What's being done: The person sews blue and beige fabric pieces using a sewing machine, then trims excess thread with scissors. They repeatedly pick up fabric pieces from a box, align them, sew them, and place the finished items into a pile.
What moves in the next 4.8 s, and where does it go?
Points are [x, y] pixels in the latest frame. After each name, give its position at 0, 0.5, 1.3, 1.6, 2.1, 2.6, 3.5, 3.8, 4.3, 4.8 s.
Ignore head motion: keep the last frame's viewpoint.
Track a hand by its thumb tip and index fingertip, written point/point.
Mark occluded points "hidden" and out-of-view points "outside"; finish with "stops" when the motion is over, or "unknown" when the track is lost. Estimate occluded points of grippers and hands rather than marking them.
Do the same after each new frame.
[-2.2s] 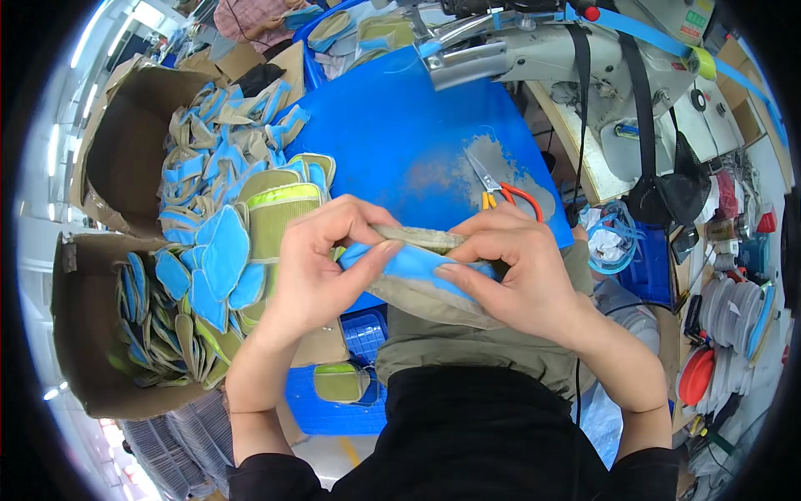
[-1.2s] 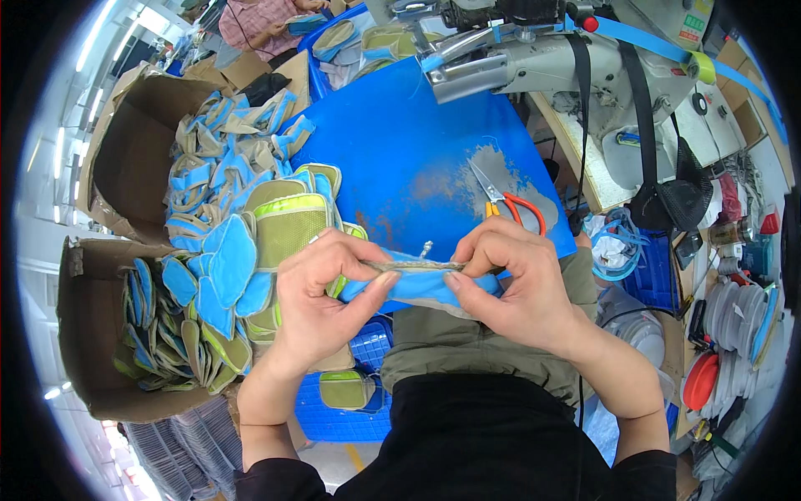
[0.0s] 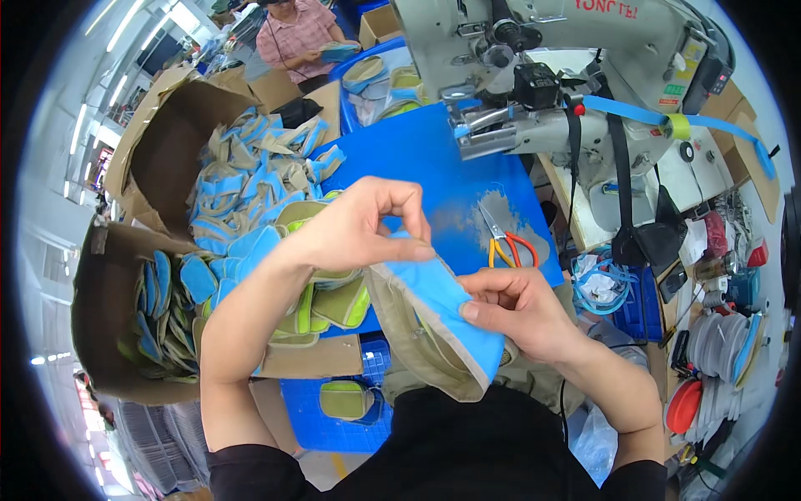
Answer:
blue and beige fabric pouch: [436, 319] [445, 203] [446, 190] [445, 193] [461, 185] [449, 161] [457, 213] [452, 193] stops
left hand: [428, 260]/[410, 241] [431, 145]/[437, 125] [417, 120]/[431, 106] [417, 120]/[429, 105] [464, 162]/[446, 153] [450, 204]/[432, 191] [418, 125]/[418, 123] [449, 181]/[432, 143] [464, 233]/[456, 215] [477, 265]/[491, 249]
right hand: [464, 312]/[444, 291] [467, 188]/[451, 179] [467, 161]/[459, 154] [466, 156]/[457, 153] [474, 167]/[462, 165] [475, 164]/[470, 158] [487, 229]/[478, 231] [470, 251]/[464, 258] [485, 180]/[469, 197] [472, 151]/[465, 174]

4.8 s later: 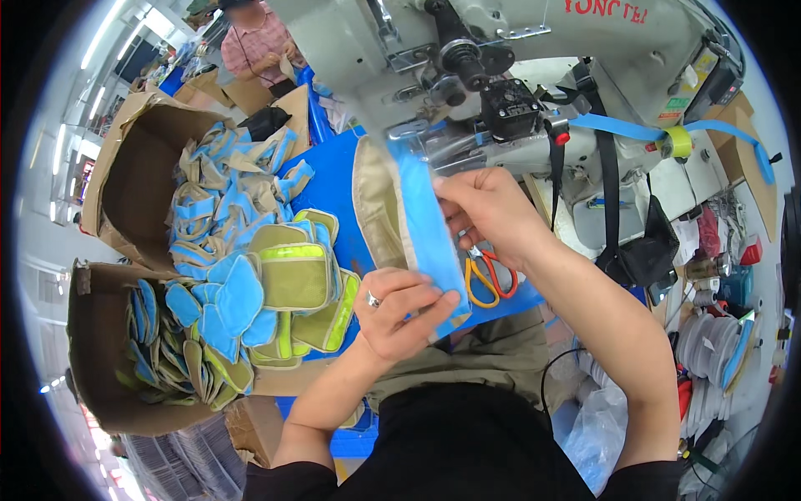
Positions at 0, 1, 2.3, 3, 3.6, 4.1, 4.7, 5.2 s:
blue and beige fabric pouch: [411, 232] [413, 232] [422, 241] [411, 204] [421, 208] [409, 196] [412, 205] [395, 210]
left hand: [444, 308]/[456, 297] [435, 319]/[452, 303] [417, 230]/[418, 207] [423, 227]/[423, 211] [427, 227]/[434, 199] [421, 215]/[421, 198] [417, 202]/[425, 182] [408, 197]/[405, 181]
right hand: [435, 182]/[429, 208] [439, 213]/[431, 235] [450, 300]/[449, 311] [429, 229]/[429, 214] [436, 228]/[436, 211] [425, 210]/[436, 190] [429, 198]/[435, 179] [405, 205]/[429, 198]

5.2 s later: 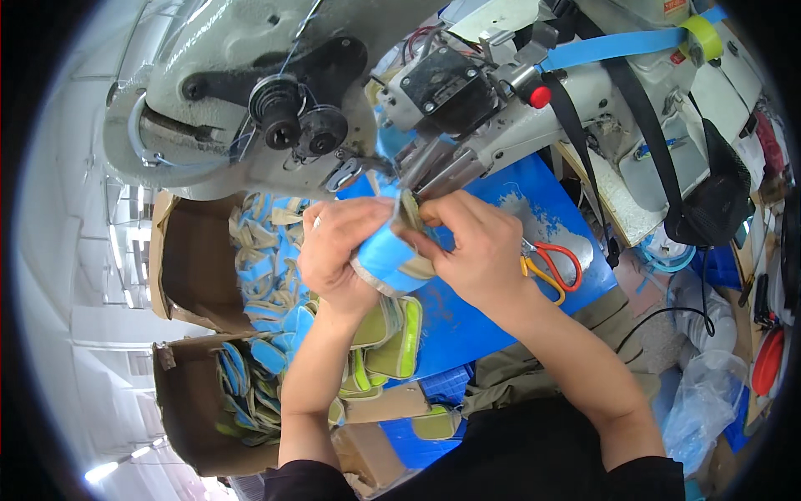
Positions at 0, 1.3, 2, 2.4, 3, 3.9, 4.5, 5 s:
blue and beige fabric pouch: [393, 248] [428, 243] [415, 256] [407, 266] [418, 251] [391, 247] [415, 244] [398, 235]
left hand: [401, 231]/[386, 218] [416, 244]/[424, 225] [422, 248]/[412, 219] [415, 245]/[411, 217] [411, 239]/[409, 201] [403, 230]/[393, 196] [408, 238]/[407, 203] [382, 211]/[394, 201]
right hand: [411, 234]/[430, 220] [436, 238]/[430, 218] [435, 257]/[430, 233] [432, 256]/[429, 239] [432, 231]/[421, 215] [414, 229]/[411, 216] [423, 215]/[423, 199] [417, 231]/[424, 209]

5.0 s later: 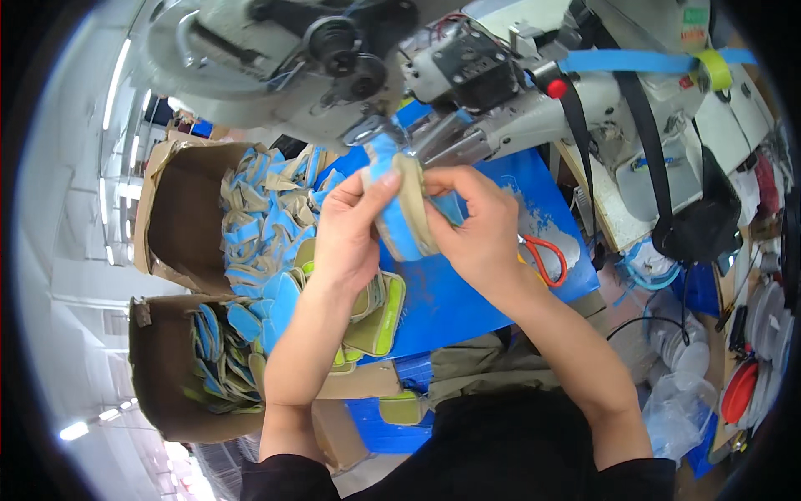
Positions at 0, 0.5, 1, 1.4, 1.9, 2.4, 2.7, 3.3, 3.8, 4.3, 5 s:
blue and beige fabric pouch: [400, 204] [407, 211] [416, 211] [419, 209] [418, 217] [419, 229] [419, 231] [430, 222] [408, 220] [415, 229] [417, 212]
left hand: [389, 178]/[400, 171] [409, 184]/[406, 173] [421, 174]/[400, 155] [426, 178]/[401, 156] [420, 184]/[399, 152] [419, 185]/[398, 153] [423, 188]/[402, 154] [429, 169]/[408, 143] [360, 210]/[388, 204] [415, 218]/[430, 209] [426, 188]/[431, 181]
right hand: [419, 203]/[429, 182] [421, 204]/[424, 180] [431, 207]/[435, 183] [435, 208]/[437, 181] [437, 210]/[429, 185] [438, 224]/[422, 183] [433, 228]/[418, 170] [449, 227]/[435, 186] [436, 239]/[435, 215] [453, 249]/[442, 223] [455, 235]/[443, 208]

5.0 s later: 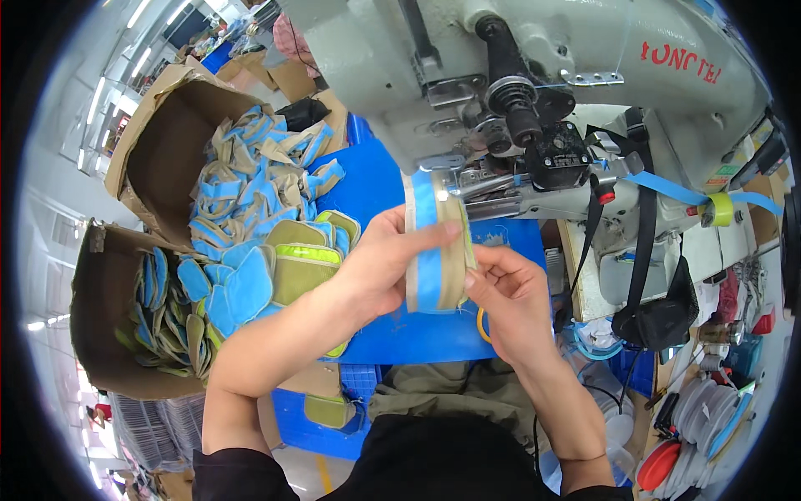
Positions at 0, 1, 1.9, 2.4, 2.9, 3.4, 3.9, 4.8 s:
blue and beige fabric pouch: [437, 243] [434, 233] [430, 207] [426, 214] [427, 215] [420, 219] [426, 216] [424, 229]
left hand: [456, 227]/[456, 218] [453, 233]/[455, 222] [448, 222]/[451, 210] [427, 207]/[437, 208] [440, 220]/[444, 209] [435, 221]/[435, 202] [441, 215]/[444, 197] [416, 196]/[429, 198]
right hand: [464, 275]/[461, 247] [460, 265]/[458, 239] [455, 238]/[457, 221] [454, 242]/[462, 225] [455, 243]/[458, 226] [447, 235]/[456, 216] [449, 240]/[457, 223] [445, 255]/[443, 238]

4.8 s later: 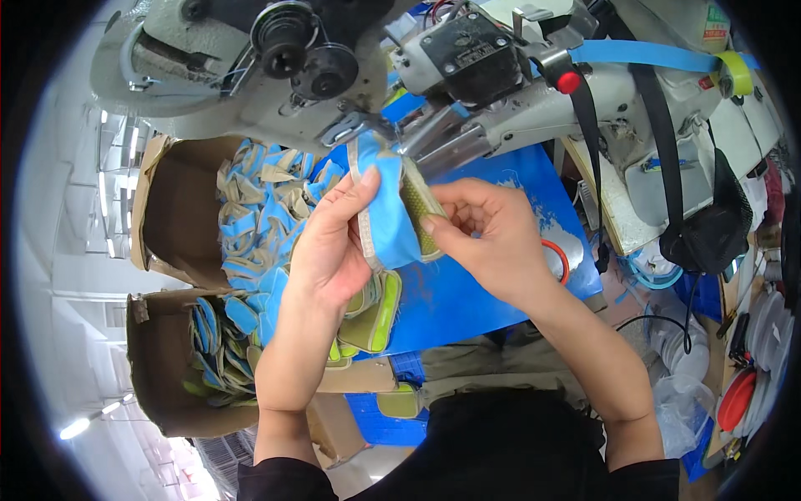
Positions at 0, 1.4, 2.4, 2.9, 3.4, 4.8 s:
left hand: [368, 172]/[387, 168] [387, 184]/[403, 181] [388, 191]/[405, 183] [400, 192]/[412, 180] [397, 190]/[397, 168] [408, 195]/[401, 175]
right hand: [427, 223]/[420, 204] [437, 228]/[432, 206] [435, 204]/[434, 183] [437, 205]/[435, 189] [421, 206]/[423, 183] [428, 207]/[425, 189]

